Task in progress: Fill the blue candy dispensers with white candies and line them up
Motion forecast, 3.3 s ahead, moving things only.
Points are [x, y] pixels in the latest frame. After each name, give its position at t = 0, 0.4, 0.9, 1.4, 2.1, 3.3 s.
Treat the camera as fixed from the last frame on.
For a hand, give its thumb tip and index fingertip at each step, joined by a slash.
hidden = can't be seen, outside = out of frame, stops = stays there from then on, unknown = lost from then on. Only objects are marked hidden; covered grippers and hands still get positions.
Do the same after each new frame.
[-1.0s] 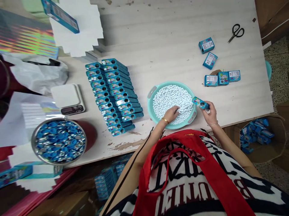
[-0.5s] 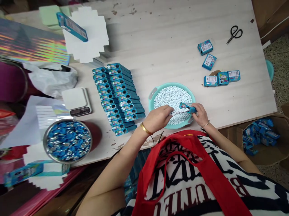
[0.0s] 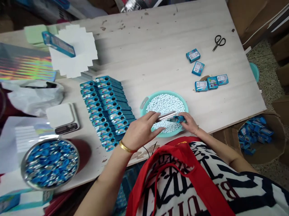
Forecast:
narrow metal scoop: [166, 116] [155, 118] [127, 131] [155, 118] [173, 115] [167, 121]
blue candy dispenser: [177, 119] [162, 118] [131, 133] [125, 133] stops
blue candy dispenser: [212, 83] [212, 83] [213, 81] [198, 117] [195, 111] [180, 105]
left hand: [164, 126]/[165, 116] [156, 124]/[154, 120] [127, 138]/[125, 135] [150, 123]/[151, 120] [169, 119]/[170, 114] [163, 123]/[166, 122]
right hand: [181, 121]/[178, 115] [200, 93]/[202, 88] [205, 85]/[207, 79] [207, 106]/[198, 113] [193, 117]/[195, 110] [181, 109]/[183, 102]

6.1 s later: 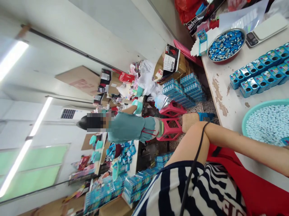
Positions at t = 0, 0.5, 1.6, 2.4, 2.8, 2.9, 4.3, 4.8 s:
narrow metal scoop: [280, 134] [278, 129] outside [242, 93] [239, 91] [240, 94] outside outside
blue candy dispenser: hidden outside outside [240, 97] [238, 93] [241, 94] stops

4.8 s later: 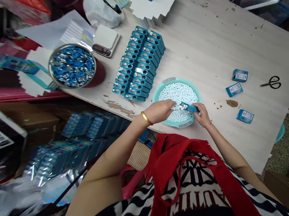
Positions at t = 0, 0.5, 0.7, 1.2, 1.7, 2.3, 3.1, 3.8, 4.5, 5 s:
narrow metal scoop: [178, 107] [169, 93] [175, 96] [181, 107] [181, 106] [173, 105] [181, 106] [173, 95] [183, 106] [184, 109]
blue candy dispenser: [190, 108] [189, 102] [191, 100] [197, 101] [187, 107] [197, 101] [192, 105] [195, 103] [202, 104] [189, 109]
left hand: [172, 110]/[176, 106] [163, 97]/[166, 96] [172, 100]/[175, 98] [176, 110]/[179, 107] [173, 108]/[177, 108] [168, 107]/[171, 106] [173, 109]/[176, 106] [167, 98]/[170, 97] [178, 110]/[180, 106] [176, 112]/[180, 112]
right hand: [192, 111]/[190, 106] [192, 109]/[194, 103] [193, 107]/[198, 101] [199, 107]/[202, 100] [193, 111]/[189, 105] [201, 107]/[202, 101] [196, 110]/[194, 104] [198, 109]/[198, 103] [203, 109]/[205, 104] [193, 113]/[190, 107]

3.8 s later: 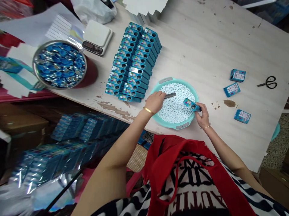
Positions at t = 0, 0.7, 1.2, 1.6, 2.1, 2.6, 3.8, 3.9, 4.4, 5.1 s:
narrow metal scoop: [170, 95] [181, 108] [181, 111] [186, 105] [177, 48] [167, 38] [180, 108] [182, 108] [178, 109] [172, 95]
blue candy dispenser: [192, 106] [200, 106] [186, 111] [186, 112] [179, 52] [170, 43] [167, 43] stops
blue candy dispenser: [232, 90] [232, 90] [232, 90] [232, 90] [232, 90] [227, 93] [204, 136] [207, 126] [189, 112] [194, 112]
left hand: [164, 99]/[167, 98] [175, 111]/[177, 107] [173, 115]/[177, 114] [177, 117]/[182, 105] [172, 55]/[173, 51] [165, 45]/[164, 35] [177, 113]/[180, 109] [177, 113]/[178, 109] [170, 113]/[174, 109] [164, 100]/[168, 98]
right hand: [196, 111]/[195, 104] [201, 111]/[203, 105] [191, 115]/[188, 108] [187, 115]/[186, 109] [225, 93]/[235, 92] [226, 89]/[233, 92] [208, 144]/[191, 130] [211, 128]/[199, 116] [184, 118]/[190, 104] [183, 121]/[196, 103]

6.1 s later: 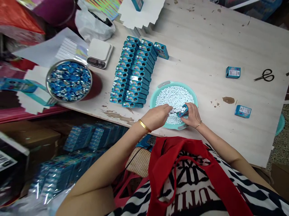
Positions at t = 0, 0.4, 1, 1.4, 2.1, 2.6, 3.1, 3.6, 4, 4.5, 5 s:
narrow metal scoop: [176, 110] [176, 103] [183, 112] [176, 111] [172, 99] [183, 113] [178, 111] [183, 109] [188, 84] [163, 53] [170, 93]
blue candy dispenser: [183, 112] [185, 111] [197, 111] [190, 111] [186, 111] [195, 111] [187, 111] [184, 111] [186, 89] [161, 56] [159, 55]
blue candy dispenser: [233, 73] [233, 73] [233, 73] [233, 73] [233, 73] [233, 73] [233, 73] [233, 73] [233, 73] [231, 74] [223, 91]
left hand: [167, 114]/[172, 111] [167, 107]/[171, 105] [178, 116]/[180, 112] [168, 115]/[173, 110] [164, 103]/[168, 101] [178, 117]/[181, 112] [169, 115]/[174, 111] [178, 116]/[176, 113] [181, 91]/[180, 87] [157, 56]/[159, 53] [165, 93]/[167, 91]
right hand: [181, 116]/[184, 103] [183, 116]/[187, 103] [191, 116]/[201, 103] [187, 116]/[192, 103] [184, 116]/[188, 104] [189, 116]/[197, 103] [184, 116]/[189, 103] [179, 117]/[186, 104] [194, 97]/[200, 83] [226, 77]/[228, 70] [224, 87]/[224, 86]

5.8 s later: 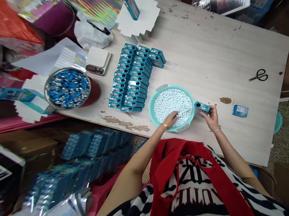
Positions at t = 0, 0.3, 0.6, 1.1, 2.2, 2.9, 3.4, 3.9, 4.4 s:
narrow metal scoop: [183, 112] [176, 110] [174, 111] [166, 100] [173, 110] [174, 109] [176, 112] [173, 108] [175, 105]
blue candy dispenser: [202, 108] [195, 109] [186, 112] [193, 108] [185, 111] [192, 104] [193, 106] [183, 111] [190, 106]
left hand: [178, 117]/[180, 113] [170, 116]/[173, 112] [166, 114]/[170, 112] [161, 105]/[164, 104] [164, 114]/[168, 113] [171, 113]/[175, 111] [170, 117]/[171, 113] [168, 113]/[173, 109] [169, 110]/[173, 108]
right hand: [202, 113]/[207, 107] [197, 114]/[196, 108] [190, 116]/[187, 109] [194, 113]/[196, 107] [191, 114]/[186, 108] [195, 109]/[196, 103] [196, 111]/[196, 104] [189, 115]/[185, 108] [194, 111]/[194, 104]

